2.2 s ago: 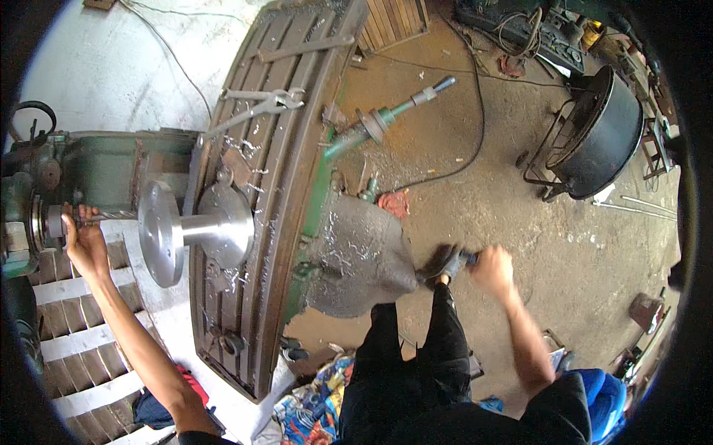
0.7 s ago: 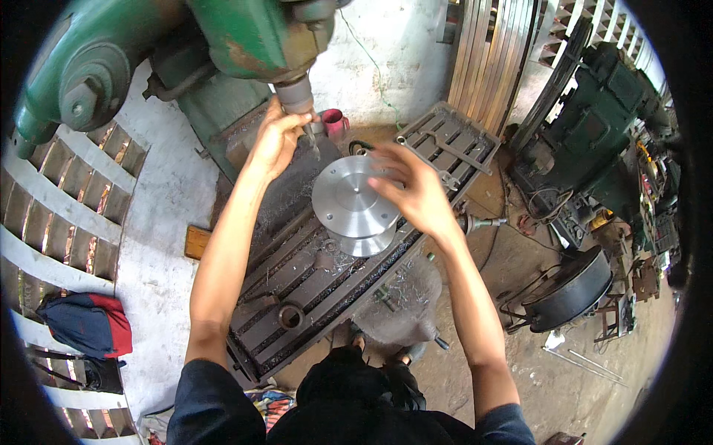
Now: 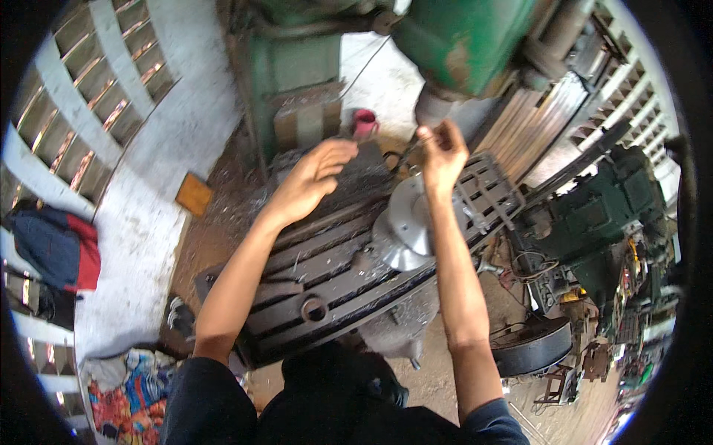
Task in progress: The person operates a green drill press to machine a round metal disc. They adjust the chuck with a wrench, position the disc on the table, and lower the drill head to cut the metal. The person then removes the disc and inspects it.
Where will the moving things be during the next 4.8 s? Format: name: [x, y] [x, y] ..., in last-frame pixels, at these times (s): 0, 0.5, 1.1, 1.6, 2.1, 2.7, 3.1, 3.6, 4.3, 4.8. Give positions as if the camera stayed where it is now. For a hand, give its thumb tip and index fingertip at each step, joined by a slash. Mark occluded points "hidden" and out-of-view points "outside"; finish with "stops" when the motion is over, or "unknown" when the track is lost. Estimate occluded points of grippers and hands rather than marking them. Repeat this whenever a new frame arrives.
round steel collet nut: [314, 310] [314, 311] [318, 260] [381, 175] [406, 136] [416, 127] stops
left hand: [338, 186]/[349, 145] [298, 323]/[308, 296] [335, 285]/[323, 240] [384, 192]/[386, 165] [418, 159]/[416, 113] [428, 141]/[416, 92] [427, 138]/[413, 93] [414, 136]/[415, 100] [439, 136]/[428, 111] [440, 141]/[427, 102]
right hand: [419, 128]/[434, 118] [425, 126]/[447, 115] [422, 129]/[445, 113] [418, 133]/[443, 115] [415, 135]/[436, 116] [422, 148]/[438, 122] [395, 142]/[434, 120] [414, 142]/[426, 111] [408, 149]/[427, 133] [412, 144]/[434, 136]

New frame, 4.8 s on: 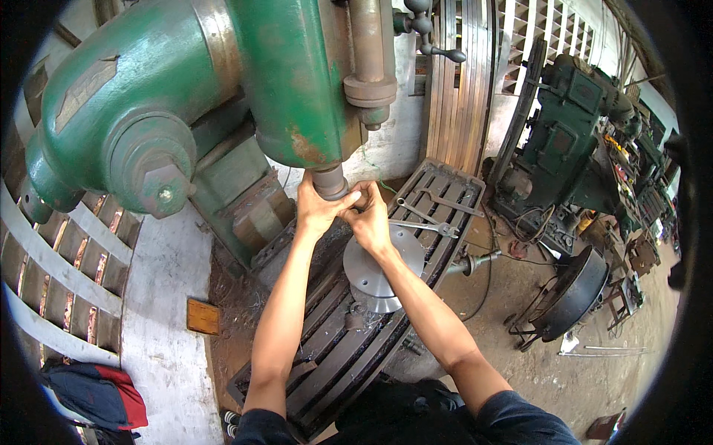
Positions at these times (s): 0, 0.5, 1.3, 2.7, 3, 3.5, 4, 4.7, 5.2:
left hand: [358, 195]/[334, 166] [348, 198]/[321, 164] [340, 225]/[301, 184] [350, 188]/[343, 163] [350, 185]/[339, 169] [347, 181]/[333, 172] [345, 193]/[336, 172] [346, 167]/[334, 158] [338, 181]/[331, 166]
right hand: [341, 207]/[354, 191] [338, 207]/[352, 193] [337, 209]/[352, 193] [334, 210]/[352, 197] [334, 210]/[353, 197] [338, 211]/[351, 199] [332, 211]/[348, 201] [319, 214]/[335, 177] [317, 214]/[317, 196]

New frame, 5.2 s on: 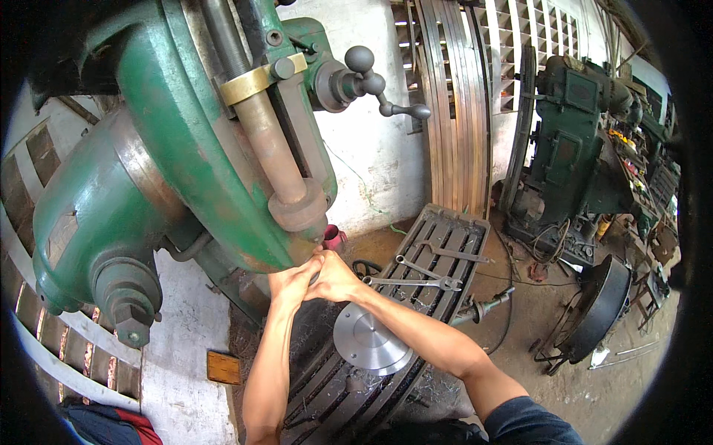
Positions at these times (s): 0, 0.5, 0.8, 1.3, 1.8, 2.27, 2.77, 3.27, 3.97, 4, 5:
dark flat hook spanner: [457, 254] [457, 254] [457, 254] [457, 254] [457, 254] [457, 254] [457, 254] [454, 230] [350, 312] [350, 312] [364, 311]
left hand: [320, 259]/[312, 245] [320, 256]/[314, 245] [320, 263]/[311, 254] [318, 260]/[312, 251] [319, 268]/[308, 256] [314, 265]/[307, 259] [277, 387]/[266, 369] [302, 410]/[295, 396] [299, 289]/[292, 269] [300, 288]/[293, 268] [354, 318]/[365, 304]
right hand: [303, 293]/[303, 274] [301, 296]/[302, 254] [305, 298]/[307, 278] [307, 298]/[299, 274] [311, 300]/[307, 286] [303, 303]/[295, 263] [471, 260]/[471, 242] [475, 241]/[478, 249] [379, 337]/[372, 339] [378, 338]/[370, 340] [417, 328]/[396, 317]

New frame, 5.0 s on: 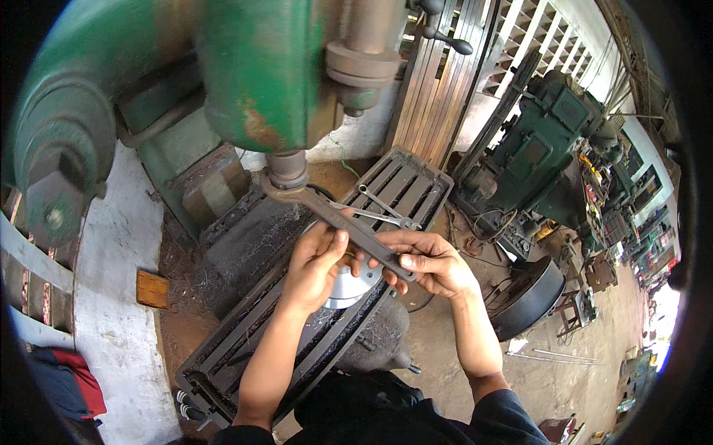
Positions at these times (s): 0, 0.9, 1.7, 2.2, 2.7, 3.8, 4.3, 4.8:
dark flat hook spanner: [345, 228] [340, 226] [344, 220] [338, 220] [343, 196] [332, 173] [324, 159] [342, 178]
large silver combination wrench: [377, 216] [359, 212] [471, 244] [346, 344] [418, 245] [441, 236] [417, 179] [443, 173]
left hand: [338, 233]/[348, 220] [341, 221]/[353, 214] [345, 219]/[357, 209] [345, 218]/[356, 209] [355, 194]/[366, 188] [356, 167]/[356, 157] [338, 151]/[337, 142] [344, 175]/[350, 163]
right hand: [408, 255]/[380, 241] [391, 225]/[389, 211] [451, 285]/[450, 280] [374, 345]/[383, 335] [418, 282]/[411, 281] [409, 211]/[388, 220] [390, 174]/[373, 191] [440, 190]/[418, 207]

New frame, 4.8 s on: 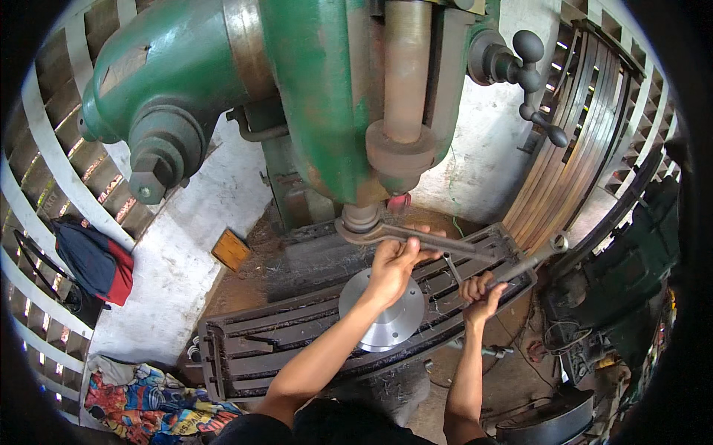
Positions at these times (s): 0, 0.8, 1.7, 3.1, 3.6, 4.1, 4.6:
dark flat hook spanner: [418, 238] [416, 242] [399, 273] [415, 255] [419, 240] [415, 222] [416, 223]
large silver combination wrench: [519, 268] [483, 356] [462, 379] [434, 316] [470, 265] [474, 238] [510, 271]
left hand: [413, 236]/[426, 228] [418, 245]/[429, 238] [383, 262]/[405, 259] [398, 251]/[416, 244] [406, 238]/[422, 229] [408, 224]/[420, 216] [408, 222]/[420, 215]
right hand: [508, 286]/[482, 293] [470, 363]/[457, 358] [441, 382]/[436, 374] [430, 337]/[433, 339] [461, 290]/[453, 298] [471, 273]/[454, 281] [493, 292]/[470, 293]

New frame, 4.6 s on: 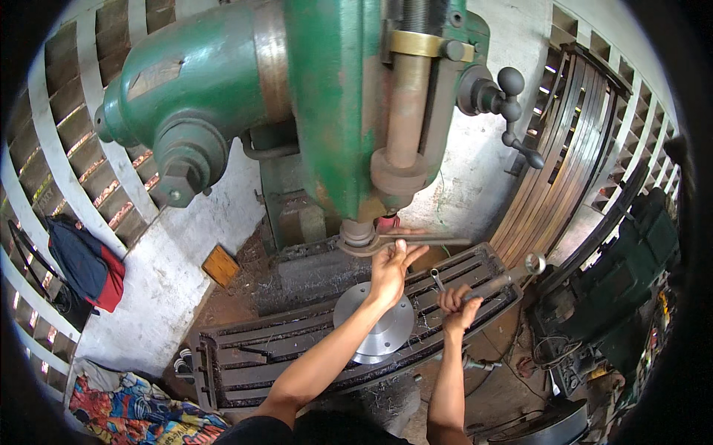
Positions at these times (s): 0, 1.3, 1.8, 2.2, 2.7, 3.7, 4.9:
dark flat hook spanner: [407, 240] [382, 293] [389, 288] [402, 277] [410, 251] [412, 242] [410, 234]
large silver combination wrench: [495, 284] [322, 403] [381, 349] [343, 411] [451, 319] [492, 346] [484, 262]
left hand: [399, 240]/[410, 233] [360, 266]/[386, 269] [363, 266]/[389, 267] [377, 261]/[400, 261] [392, 247]/[408, 242] [398, 243]/[409, 235] [399, 236]/[409, 225]
right hand: [480, 304]/[457, 306] [366, 387]/[387, 388] [377, 376]/[392, 377] [390, 374]/[404, 373] [441, 330]/[427, 331] [464, 292]/[457, 299] [479, 281]/[454, 294]

